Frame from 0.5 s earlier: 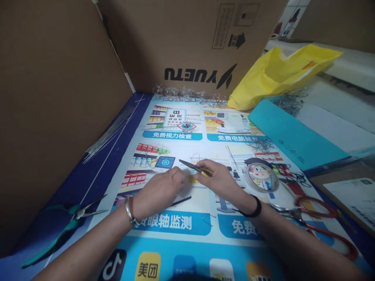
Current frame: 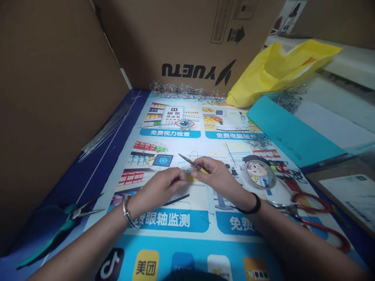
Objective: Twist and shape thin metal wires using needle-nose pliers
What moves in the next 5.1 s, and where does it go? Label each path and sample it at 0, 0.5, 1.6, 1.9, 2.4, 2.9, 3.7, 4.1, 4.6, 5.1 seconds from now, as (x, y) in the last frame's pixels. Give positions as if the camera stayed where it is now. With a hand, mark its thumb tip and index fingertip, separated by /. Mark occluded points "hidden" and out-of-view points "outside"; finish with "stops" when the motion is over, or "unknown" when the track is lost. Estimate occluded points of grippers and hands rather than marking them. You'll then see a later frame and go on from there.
yellow-handled needle-nose pliers: (196, 165) (212, 200) (205, 189) (202, 169) (199, 165) (198, 170) (198, 171) stops
thin bent silver wire: (188, 176) (188, 200) (187, 193) (181, 169) (176, 165) (176, 169) stops
left hand: (183, 181)/(182, 186) (184, 200)/(187, 198) (186, 193)/(195, 191) (179, 168)/(179, 176) (173, 160)/(171, 170) (172, 162)/(171, 168) (172, 162)/(171, 167) (172, 163)/(172, 167) (173, 163)/(172, 168) (174, 162)/(172, 171)
right hand: (193, 172)/(192, 170) (215, 205)/(223, 204) (206, 195)/(210, 189) (202, 176)/(204, 169) (202, 167)/(202, 160) (204, 170)/(200, 164) (205, 170)/(199, 165) (206, 170)/(200, 167) (205, 169)/(199, 168) (205, 170)/(202, 170)

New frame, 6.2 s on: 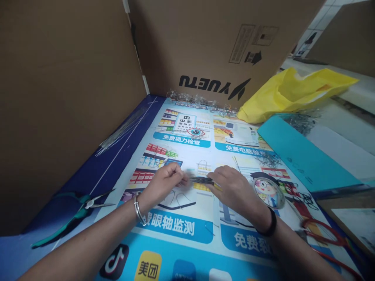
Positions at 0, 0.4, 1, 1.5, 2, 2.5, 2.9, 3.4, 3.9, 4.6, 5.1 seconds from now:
yellow-handled needle-nose pliers: (208, 181) (208, 180) (201, 189) (201, 189) (199, 190) (202, 192) (209, 179) (210, 176) (208, 176) (211, 176) (204, 183)
thin bent silver wire: (189, 177) (188, 177) (186, 182) (186, 183) (186, 183) (191, 183) (185, 170) (191, 175) (179, 179) (184, 177) (194, 185)
left hand: (184, 173)/(182, 179) (186, 173)/(183, 179) (190, 176)/(184, 182) (191, 177)/(183, 181) (188, 177)/(183, 181) (188, 184)/(187, 190) (180, 167)/(178, 175) (189, 176)/(189, 178) (168, 182)/(170, 187) (182, 173)/(181, 175) (195, 181)/(190, 185)
right hand: (208, 185)/(208, 180) (206, 183)/(207, 177) (207, 186)/(202, 182) (208, 188)/(203, 184) (207, 189)/(202, 185) (201, 195)/(205, 193) (205, 182)/(205, 176) (205, 180)/(205, 174) (203, 181)/(203, 175) (205, 181)/(204, 175) (198, 189)/(199, 190)

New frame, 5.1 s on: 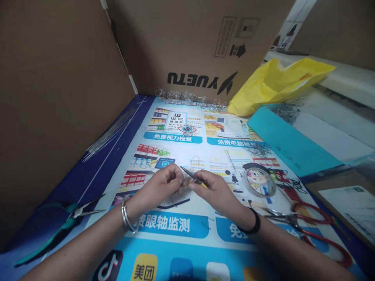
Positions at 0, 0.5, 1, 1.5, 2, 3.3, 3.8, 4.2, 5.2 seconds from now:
yellow-handled needle-nose pliers: (196, 179) (190, 195) (201, 176) (201, 178) (201, 178) (199, 186) (201, 179) (196, 184) (193, 188)
thin bent silver wire: (186, 181) (186, 185) (182, 173) (182, 175) (181, 175) (183, 179) (182, 174) (182, 178) (182, 178)
left hand: (186, 177)/(182, 182) (189, 178)/(183, 190) (179, 170)/(175, 176) (180, 170)/(175, 177) (180, 170)/(172, 179) (178, 176)/(177, 183) (176, 173)/(175, 179) (179, 174)/(175, 181) (178, 174)/(176, 181)
right hand: (190, 185)/(191, 186) (196, 188)/(190, 189) (204, 176)/(199, 173) (206, 176)/(202, 174) (206, 176)/(202, 175) (203, 185)/(204, 187) (203, 180)/(203, 178) (203, 180)/(200, 179) (200, 184)/(198, 183)

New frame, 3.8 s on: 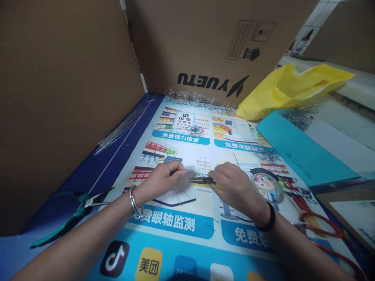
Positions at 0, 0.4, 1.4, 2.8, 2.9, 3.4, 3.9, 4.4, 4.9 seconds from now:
yellow-handled needle-nose pliers: (208, 180) (203, 185) (200, 188) (206, 177) (206, 178) (206, 194) (205, 192) (206, 192) (205, 183)
thin bent silver wire: (190, 174) (189, 177) (189, 177) (182, 172) (182, 176) (183, 185) (186, 183) (193, 179) (184, 178)
left hand: (184, 172)/(182, 178) (187, 173)/(183, 180) (186, 174)/(184, 180) (179, 171)/(177, 172) (178, 174)/(175, 177) (178, 190)/(176, 191) (177, 188)/(177, 187) (186, 176)/(188, 181) (180, 167)/(179, 175)
right hand: (210, 181)/(210, 180) (210, 181)/(207, 180) (208, 185)/(206, 183) (205, 180)/(204, 176) (205, 180)/(205, 177) (208, 196)/(211, 195) (204, 197)/(208, 196) (203, 197)/(207, 198) (205, 185)/(205, 182)

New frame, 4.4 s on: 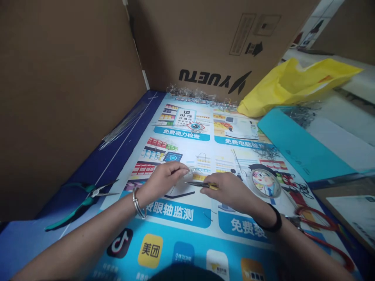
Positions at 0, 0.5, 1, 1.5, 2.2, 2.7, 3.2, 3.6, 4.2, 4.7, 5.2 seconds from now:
yellow-handled needle-nose pliers: (205, 185) (204, 176) (202, 179) (202, 179) (201, 180) (201, 180) (200, 181) (201, 181) (203, 178) (197, 184) (197, 185)
thin bent silver wire: (192, 173) (184, 171) (185, 173) (185, 174) (186, 174) (185, 174) (186, 175) (186, 173) stops
left hand: (186, 170)/(188, 174) (180, 160)/(180, 168) (185, 165)/(182, 173) (185, 165)/(182, 175) (186, 168)/(182, 177) (186, 168)/(182, 178) (186, 169)/(182, 178) (184, 170)/(183, 176) (185, 166)/(182, 175) (179, 160)/(176, 172) (182, 163)/(179, 173)
right hand: (201, 189)/(206, 190) (204, 178)/(205, 176) (209, 177)/(204, 173) (208, 177)/(203, 174) (208, 178)/(203, 175) (207, 178)/(203, 175) (206, 179)/(203, 176) (202, 183)/(203, 182) (202, 181)/(202, 180) (195, 189)/(197, 188) (194, 190)/(196, 189)

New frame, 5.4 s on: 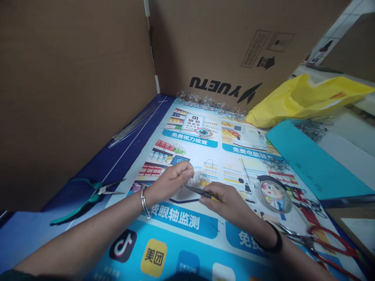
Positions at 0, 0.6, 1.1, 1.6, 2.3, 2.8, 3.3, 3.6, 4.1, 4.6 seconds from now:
left hand: (194, 170)/(189, 180) (195, 174)/(191, 182) (196, 174)/(192, 183) (196, 174)/(192, 183) (196, 176)/(193, 184) (189, 170)/(188, 175) (189, 164)/(187, 174) (192, 169)/(190, 178) (194, 173)/(191, 181) (193, 172)/(191, 181)
right hand: (201, 199)/(203, 201) (199, 200)/(202, 203) (199, 201)/(204, 205) (199, 201)/(205, 206) (199, 201)/(208, 206) (200, 197)/(206, 202) (201, 199)/(207, 206) (200, 202)/(208, 209) stops

